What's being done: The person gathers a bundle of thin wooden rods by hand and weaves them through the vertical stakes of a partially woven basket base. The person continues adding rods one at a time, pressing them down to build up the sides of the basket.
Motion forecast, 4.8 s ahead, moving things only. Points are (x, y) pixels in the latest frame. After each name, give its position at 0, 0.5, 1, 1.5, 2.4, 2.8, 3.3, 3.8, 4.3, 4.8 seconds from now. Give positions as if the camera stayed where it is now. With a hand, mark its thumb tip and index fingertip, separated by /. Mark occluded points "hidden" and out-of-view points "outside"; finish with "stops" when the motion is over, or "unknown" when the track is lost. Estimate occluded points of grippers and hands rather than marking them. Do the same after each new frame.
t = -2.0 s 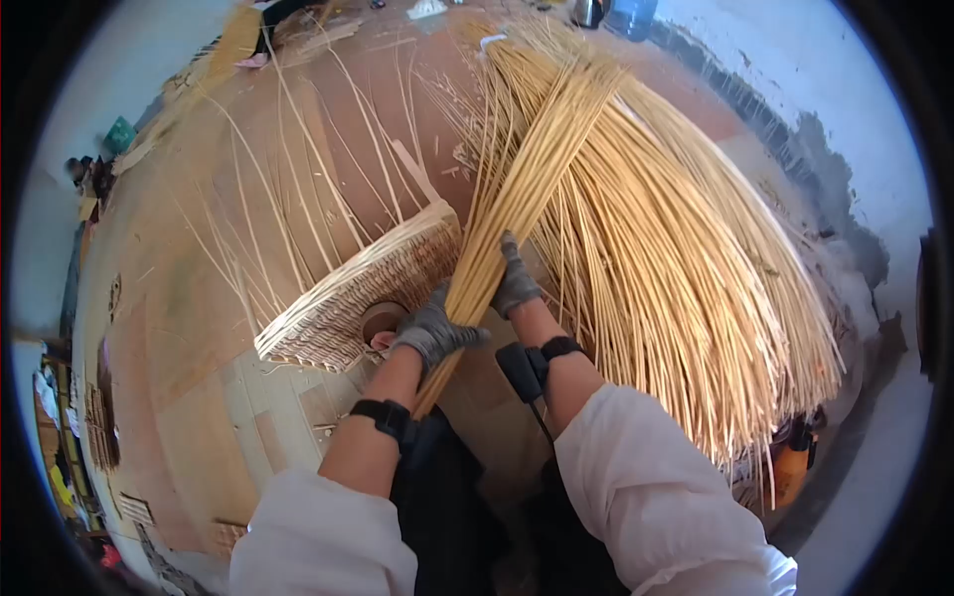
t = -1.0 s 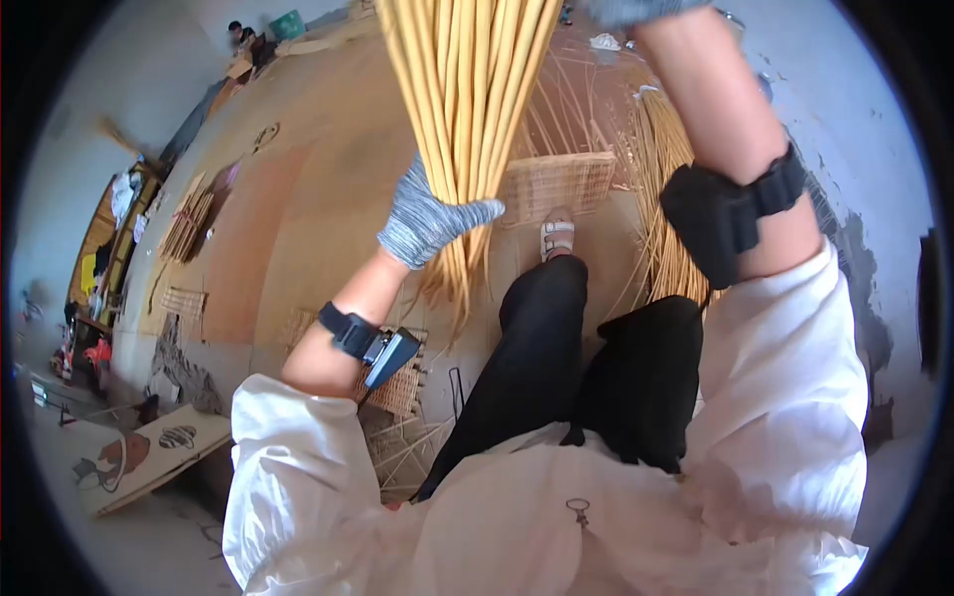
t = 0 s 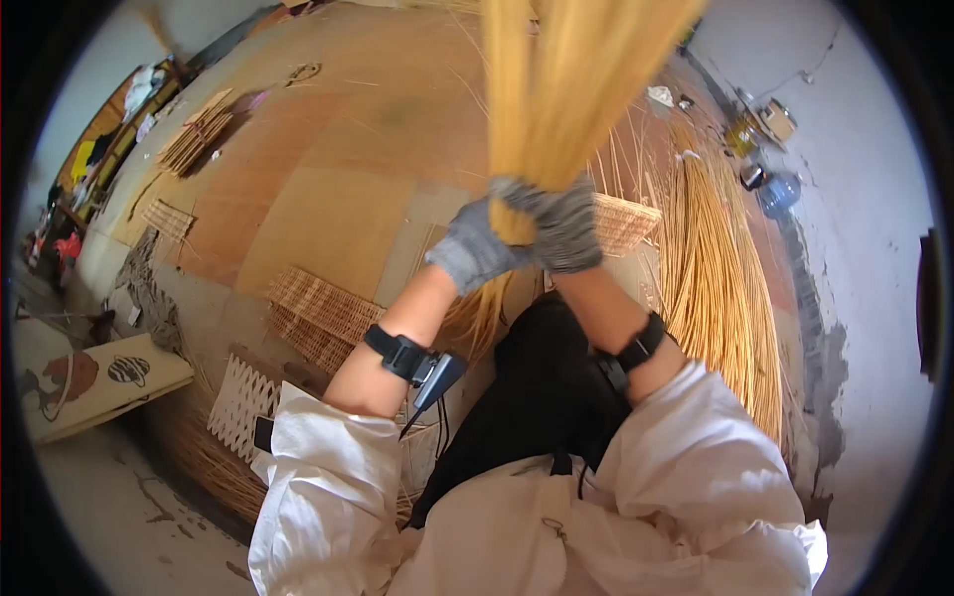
bundle of thin wooden rods: (529, 156) (589, 400) (582, 487) (373, 269) (578, 471) stops
partially woven basket with stakes: (614, 223) (614, 223) (614, 223) (589, 224) (596, 386) stops
left hand: (545, 245)/(541, 209) (667, 419)/(693, 388) (557, 471)/(587, 444) (543, 181)/(538, 187) (516, 367)/(510, 364) (528, 334)/(519, 337) (575, 482)/(566, 481) (626, 472)/(613, 467) (612, 486)/(601, 478) (542, 401)/(528, 394)
right hand: (510, 172)/(524, 151) (776, 426)/(762, 406) (654, 491)/(631, 471) (628, 385)/(620, 371) (712, 436)/(709, 436) (717, 406)/(719, 397) (633, 540)/(628, 526) (629, 525)/(623, 512) (632, 536)/(628, 524) (737, 493)/(732, 483)

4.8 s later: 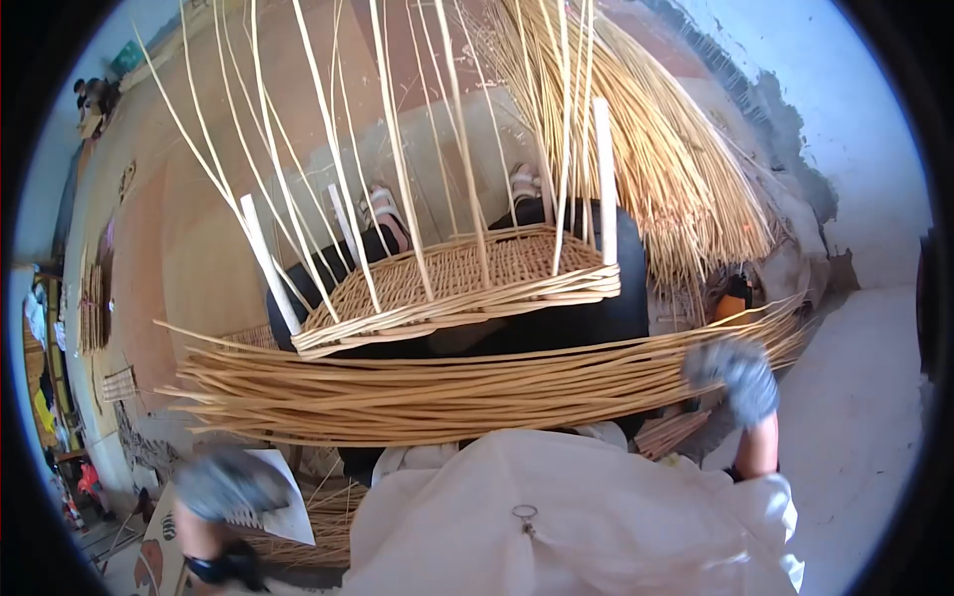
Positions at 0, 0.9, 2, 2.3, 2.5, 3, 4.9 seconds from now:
partially woven basket with stakes: (462, 286) (486, 279) (458, 276) (458, 276) (458, 274) (466, 271) (458, 283)
thin wooden rod: hidden hidden (639, 301) (638, 274) (652, 269) (688, 277) (662, 343)
left hand: (255, 416)/(266, 403) (530, 222)/(528, 207) (436, 361)/(452, 344) (447, 314)/(451, 288) (464, 313)/(468, 298) (568, 300)/(548, 294) (589, 315)/(580, 250)
right hand: (702, 354)/(691, 336) (587, 251)/(585, 248) (736, 275)/(720, 281) (713, 258)/(696, 270) (660, 253)/(647, 260) (691, 265)/(681, 261) (634, 309)/(627, 296)

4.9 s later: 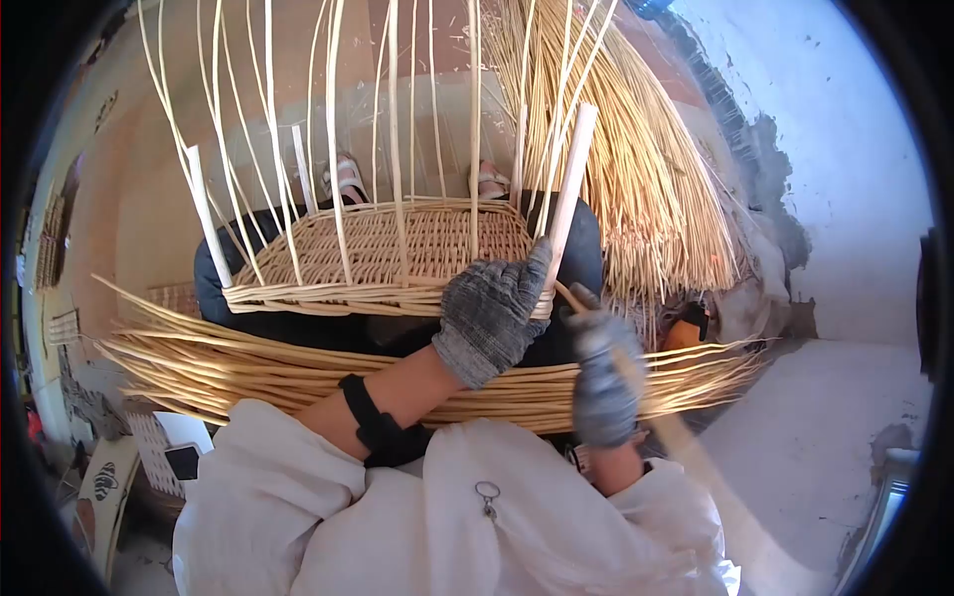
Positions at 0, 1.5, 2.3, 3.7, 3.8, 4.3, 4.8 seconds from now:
partially woven basket with stakes: (400, 256) (453, 240) (407, 252) (387, 250) (387, 247) (393, 242) (390, 237)
thin wooden rod: hidden hidden hidden (587, 285) (591, 289) (625, 279) (485, 62)
left hand: (540, 314)/(541, 241) (656, 160)/(635, 132) (363, 368)/(358, 349) (363, 235)/(353, 234) (356, 237)/(351, 231) (457, 276)/(438, 270) (449, 241)/(421, 247)
right hand: (592, 315)/(586, 300) (530, 259)/(545, 239) (560, 347)/(564, 309) (602, 275)/(584, 272) (601, 277)/(583, 273) (623, 276)/(635, 277) (482, 85)/(481, 40)

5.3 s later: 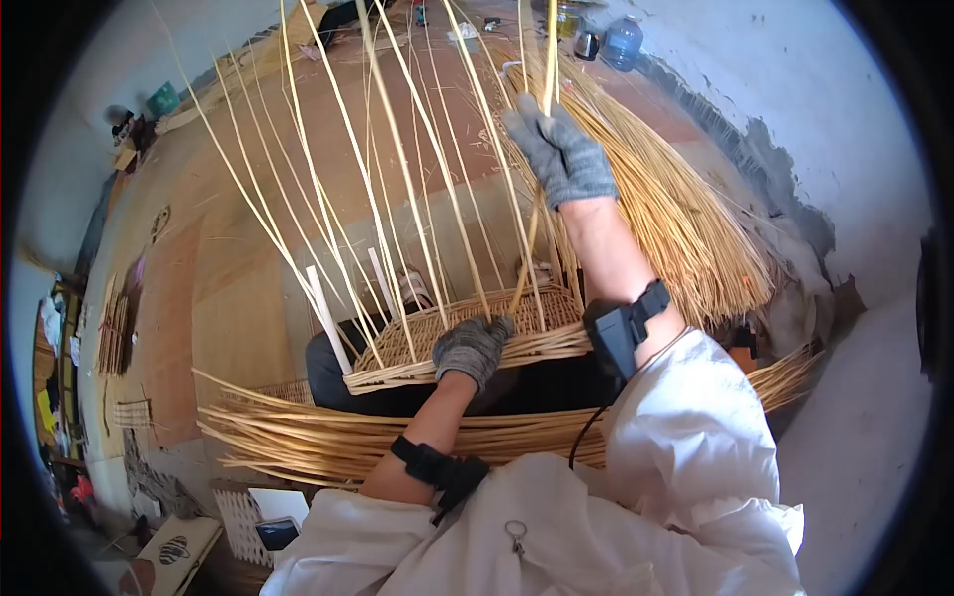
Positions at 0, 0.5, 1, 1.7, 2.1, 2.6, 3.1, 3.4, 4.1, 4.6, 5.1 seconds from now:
partially woven basket with stakes: (465, 325) (481, 331) (514, 348) (498, 335) (476, 332) stops
thin wooden rod: (546, 142) (688, 322) (696, 301) (692, 298) (680, 311) (631, 308) (614, 309) stops
thin wooden rod: hidden hidden hidden hidden hidden hidden (636, 418) (593, 369) (577, 321) (630, 313) (467, 190)
left hand: (511, 318)/(483, 337) (512, 337)/(494, 336) (569, 306)/(543, 294) (560, 309)/(534, 286) (561, 360)/(546, 312) (498, 365)/(494, 327) (468, 444)/(495, 417) (420, 349)/(427, 333) (414, 301)/(392, 263) (471, 332)/(458, 341) (481, 338)/(468, 348)
right hand: (548, 113)/(539, 103) (705, 309)/(686, 331) (703, 282)/(682, 302) (658, 328)/(669, 309) (587, 361)/(609, 313) (542, 355)/(562, 314) (614, 439)/(613, 423) (622, 352)/(620, 351) (588, 297)/(591, 304) (612, 315)/(624, 308) (476, 202)/(453, 168)

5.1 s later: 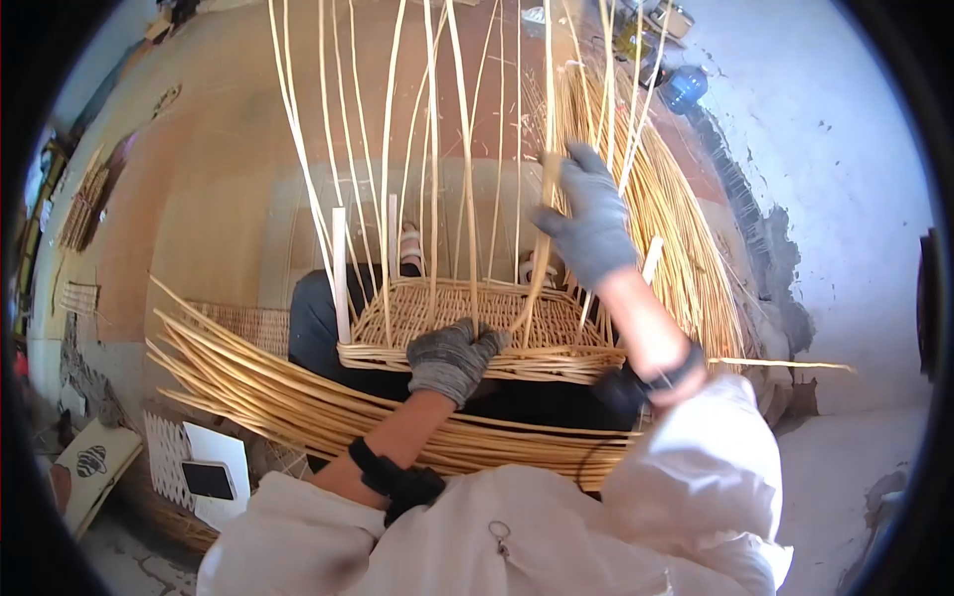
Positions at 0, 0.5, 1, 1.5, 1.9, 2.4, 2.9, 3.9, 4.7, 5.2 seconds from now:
partially woven basket with stakes: (484, 325) (476, 316) (484, 330) (487, 331) (494, 327) (501, 333) (492, 330) (489, 329) (508, 338) (495, 343)
thin wooden rod: (549, 179) (601, 104) (684, 402) (676, 350) (654, 215) (682, 333) (647, 338) (647, 338) (708, 345) (705, 348)
left hand: (501, 336)/(478, 340) (494, 317)/(463, 325) (529, 325)/(472, 329) (578, 317)/(544, 290) (593, 340)/(568, 342) (568, 379)/(590, 328) (465, 371)/(477, 323) (425, 269)/(440, 244) (590, 379)/(603, 337) (624, 332)/(609, 317)
right hand: (560, 197)/(555, 153) (621, 57)/(603, 72) (682, 393)/(681, 388) (676, 336)/(673, 331) (709, 161)/(696, 187) (600, 386)/(615, 330) (517, 385)/(549, 328) (468, 380)/(473, 333) (631, 298)/(627, 300) (688, 357)/(685, 334)

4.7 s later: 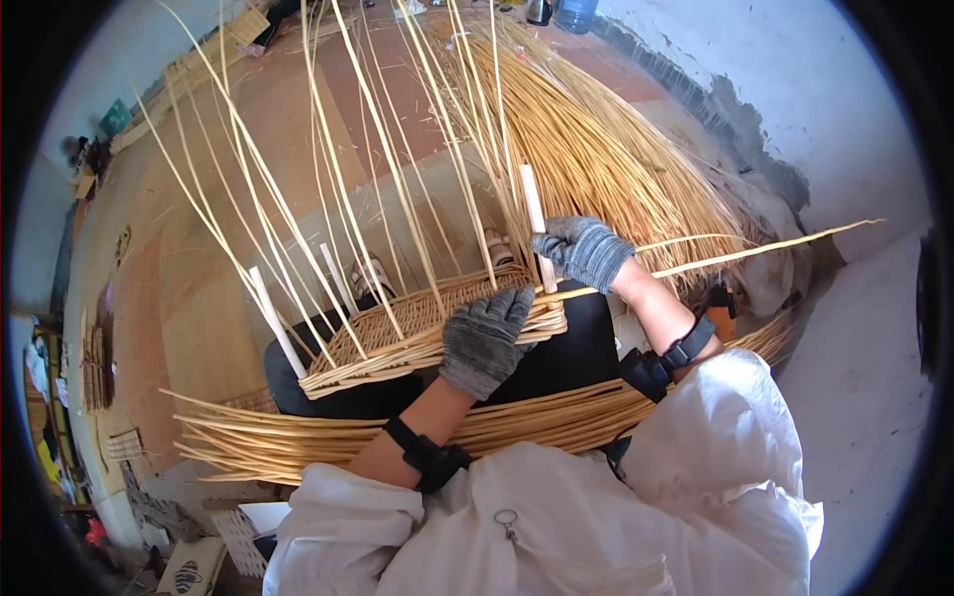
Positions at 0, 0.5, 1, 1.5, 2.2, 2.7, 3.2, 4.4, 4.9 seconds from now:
partially woven basket with stakes: (440, 328) (441, 337) (431, 336) (413, 342) (432, 327) (460, 310) (424, 331) stops
thin wooden rod: (634, 250) (644, 253) (677, 414) (649, 377) (368, 341) (199, 386) hidden hidden hidden
thin wooden rod: hidden hidden hidden hidden hidden hidden hidden (561, 323) (592, 250)
left hand: (535, 335)/(529, 289) (556, 274)/(539, 265) (560, 276)/(535, 271) (679, 354)/(658, 339) (394, 316)/(383, 331) (545, 180)/(536, 173) (536, 357)/(536, 311) (376, 453)/(379, 444) (448, 418)/(441, 417)
right hand: (534, 240)/(539, 242) (644, 268)/(633, 245) (707, 391)/(683, 396) (561, 261)/(559, 235) (534, 317)/(545, 279) (546, 272)/(557, 265) (537, 283)/(538, 276) (693, 167)/(682, 188) (662, 160)/(642, 182)

